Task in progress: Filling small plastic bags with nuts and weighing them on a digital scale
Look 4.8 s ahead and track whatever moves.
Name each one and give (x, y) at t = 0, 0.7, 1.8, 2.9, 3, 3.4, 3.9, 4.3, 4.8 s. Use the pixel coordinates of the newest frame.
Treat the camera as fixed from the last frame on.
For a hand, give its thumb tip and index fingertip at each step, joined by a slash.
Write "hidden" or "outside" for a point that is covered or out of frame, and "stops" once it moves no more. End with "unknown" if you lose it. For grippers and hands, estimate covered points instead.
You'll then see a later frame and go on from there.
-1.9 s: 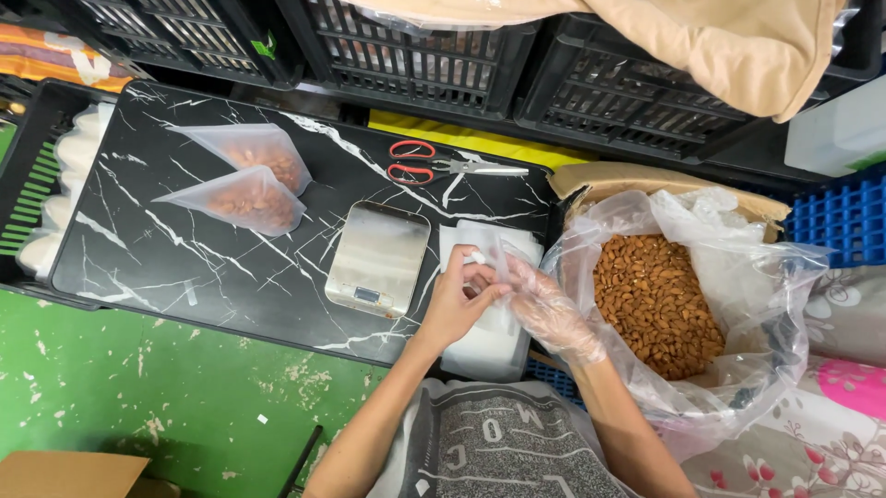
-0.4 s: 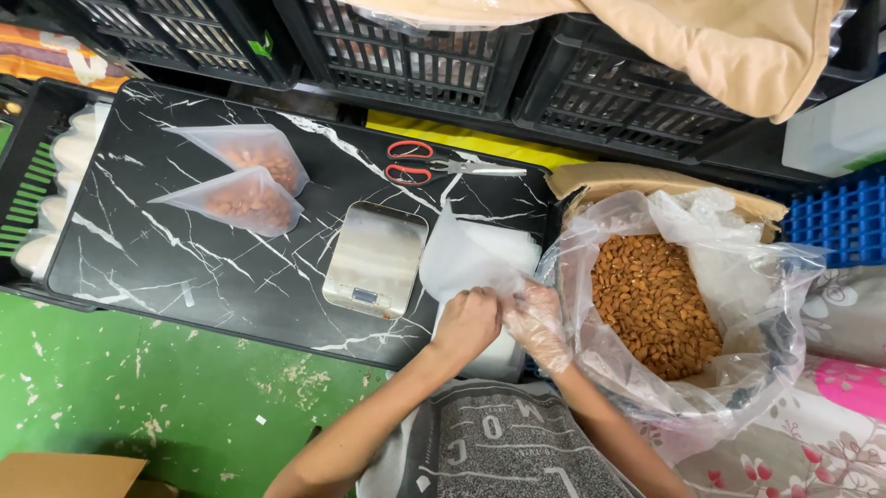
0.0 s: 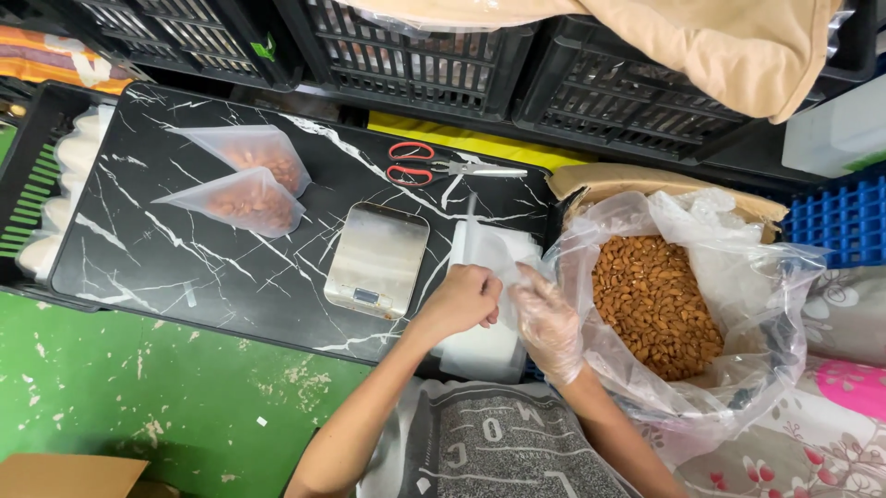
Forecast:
small translucent plastic pouch: (487, 263) (517, 253) (526, 288) (508, 278) (524, 274) (683, 268) (627, 268) (648, 281) (661, 276)
left hand: (497, 292)/(497, 311) (537, 339)/(527, 346) (442, 258)/(441, 226) (441, 268)/(418, 240) (488, 285)/(464, 241) (722, 338)/(755, 259) (639, 305)/(618, 220) (629, 313)/(662, 254) (642, 309)/(661, 236)
right hand: (525, 296)/(516, 294) (510, 246)/(491, 233) (501, 279)/(485, 265) (570, 279)/(573, 249) (580, 276)/(588, 243) (791, 309)/(760, 298) (594, 275)/(593, 260) (588, 325)/(575, 318) (698, 291)/(682, 289)

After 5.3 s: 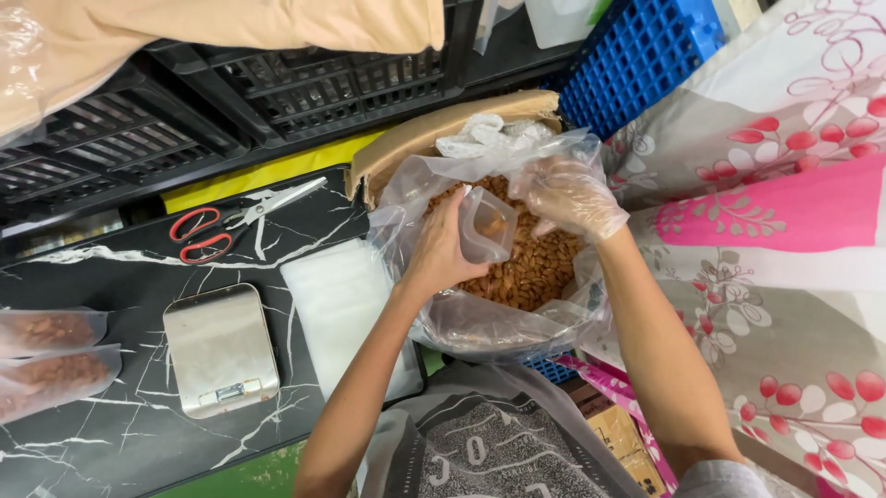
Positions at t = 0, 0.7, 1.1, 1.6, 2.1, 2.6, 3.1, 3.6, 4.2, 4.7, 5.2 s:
small translucent plastic pouch: (485, 227) (468, 230) (480, 225) (469, 230) (461, 233) (475, 223) (472, 228) (468, 228) (473, 224) (474, 221) (477, 234)
left hand: (488, 270)/(465, 188) (481, 274)/(450, 184) (493, 267)/(464, 181) (479, 272)/(449, 186) (473, 279)/(440, 191) (489, 267)/(456, 184) (485, 269)/(448, 188) (483, 271)/(445, 186) (488, 267)/(455, 182) (489, 266)/(453, 182) (436, 226)/(425, 179)
right hand: (524, 211)/(521, 191) (476, 293)/(482, 288) (507, 191)/(508, 190) (488, 209)/(493, 204) (465, 295)/(474, 288) (481, 216)/(490, 183) (474, 219)/(478, 209) (492, 298)/(482, 286) (499, 205)/(481, 193) (513, 185)/(492, 168) (504, 220)/(510, 226)

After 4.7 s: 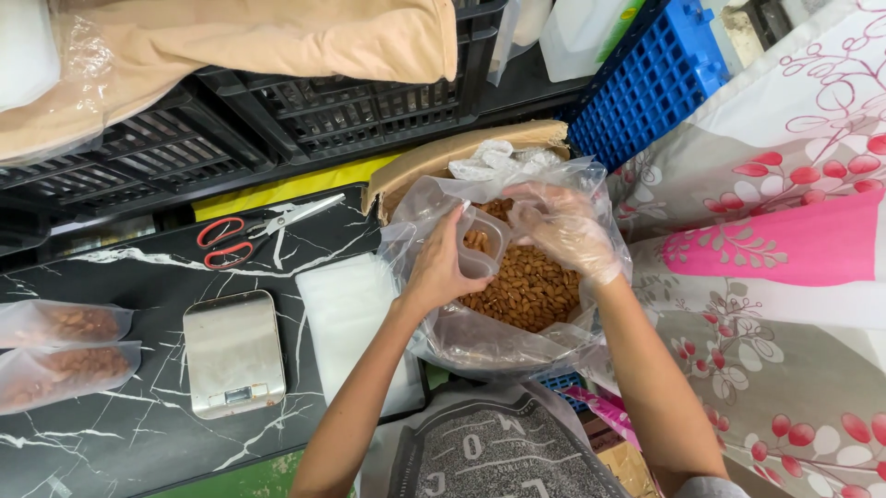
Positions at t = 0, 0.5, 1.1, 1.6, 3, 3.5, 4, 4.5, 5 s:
small translucent plastic pouch: (480, 243) (483, 256) (225, 326) (156, 368) (160, 381) stops
left hand: (492, 288)/(462, 206) (442, 246)/(434, 201) (174, 347)/(106, 335) (145, 381)/(85, 375) (378, 329)/(356, 307) (216, 406)/(165, 420) (193, 399)/(141, 409) (198, 393)/(144, 397) (183, 403)/(130, 406)
right hand: (517, 210)/(498, 194) (509, 244)/(515, 250) (213, 296)/(248, 293) (130, 345)/(126, 324) (403, 226)/(400, 215) (182, 383)/(189, 359) (183, 376)/(200, 360) (107, 415)/(145, 375) (7, 423)/(78, 404)

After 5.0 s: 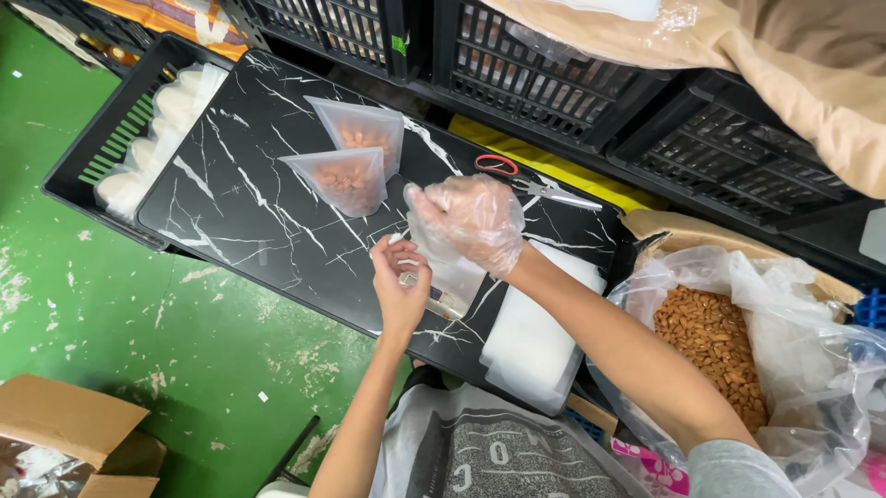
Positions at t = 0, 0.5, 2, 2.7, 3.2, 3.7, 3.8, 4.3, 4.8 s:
left hand: (422, 265)/(397, 239) (534, 299)/(526, 277) (401, 285)/(370, 264) (413, 239)/(374, 208) (386, 256)/(352, 229) (382, 265)/(357, 236) (382, 265)/(358, 238) (585, 310)/(592, 274) (641, 334)/(649, 299)
right hand: (403, 196)/(434, 217) (580, 198)/(576, 209) (517, 208)/(521, 204) (464, 232)/(456, 218) (453, 248)/(458, 247) (416, 238)/(442, 231) (413, 222)/(437, 225) (705, 237)/(690, 250) (738, 289)/(727, 301)

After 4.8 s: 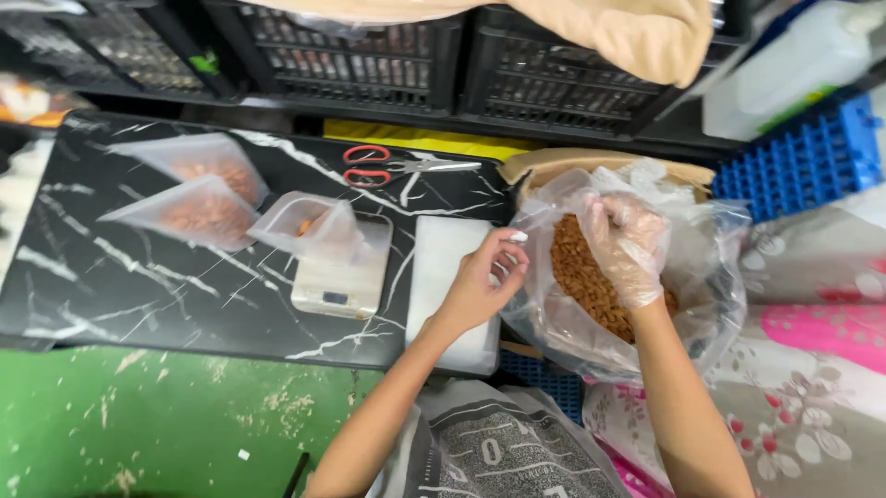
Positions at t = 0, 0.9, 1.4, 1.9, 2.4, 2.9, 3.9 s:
left hand: (520, 273)/(516, 238) (575, 271)/(576, 250) (583, 252)/(584, 234) (431, 229)/(425, 210) (220, 265)/(213, 249) (203, 272)/(198, 255) (206, 274)/(200, 259)
right hand: (587, 202)/(584, 216) (579, 264)/(584, 261) (561, 275)/(562, 270) (478, 199)/(470, 188) (284, 225)/(270, 235) (281, 204)/(275, 213) (279, 207)/(266, 211)

